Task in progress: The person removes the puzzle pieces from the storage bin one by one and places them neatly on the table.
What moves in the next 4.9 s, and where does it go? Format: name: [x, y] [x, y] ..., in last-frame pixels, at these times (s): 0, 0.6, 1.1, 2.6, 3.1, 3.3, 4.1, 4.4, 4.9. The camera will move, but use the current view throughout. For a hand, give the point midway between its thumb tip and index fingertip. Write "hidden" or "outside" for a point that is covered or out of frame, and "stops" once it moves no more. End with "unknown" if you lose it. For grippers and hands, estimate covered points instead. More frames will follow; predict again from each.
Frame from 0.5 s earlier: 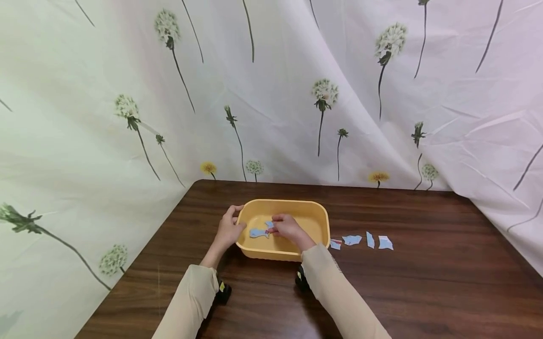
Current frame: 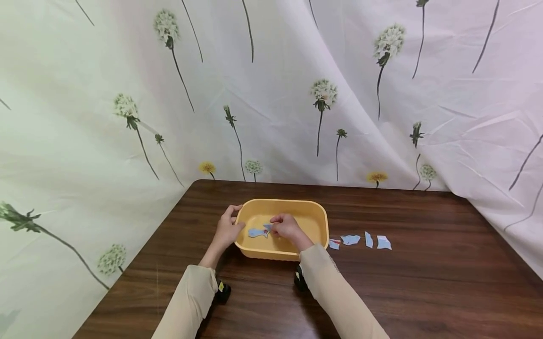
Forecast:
small light blue puzzle piece: [268, 227] [274, 213] [273, 209] [371, 216] [397, 232] [396, 235] [399, 239] [399, 242] [399, 243]
right hand: [260, 226] [264, 214] [264, 208] [363, 214] [384, 231] [387, 234] [388, 238] [388, 237] [366, 224]

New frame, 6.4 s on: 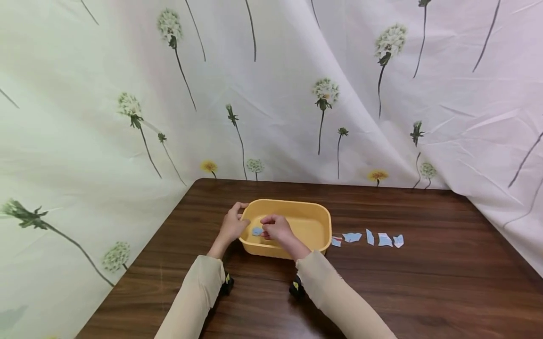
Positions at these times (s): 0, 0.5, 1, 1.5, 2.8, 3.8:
long light blue puzzle piece with red spot: [258, 231] [258, 231] [259, 233] [259, 233] [258, 227] [295, 203]
right hand: [251, 225] [252, 223] [252, 228] [251, 228] [246, 225] [286, 202]

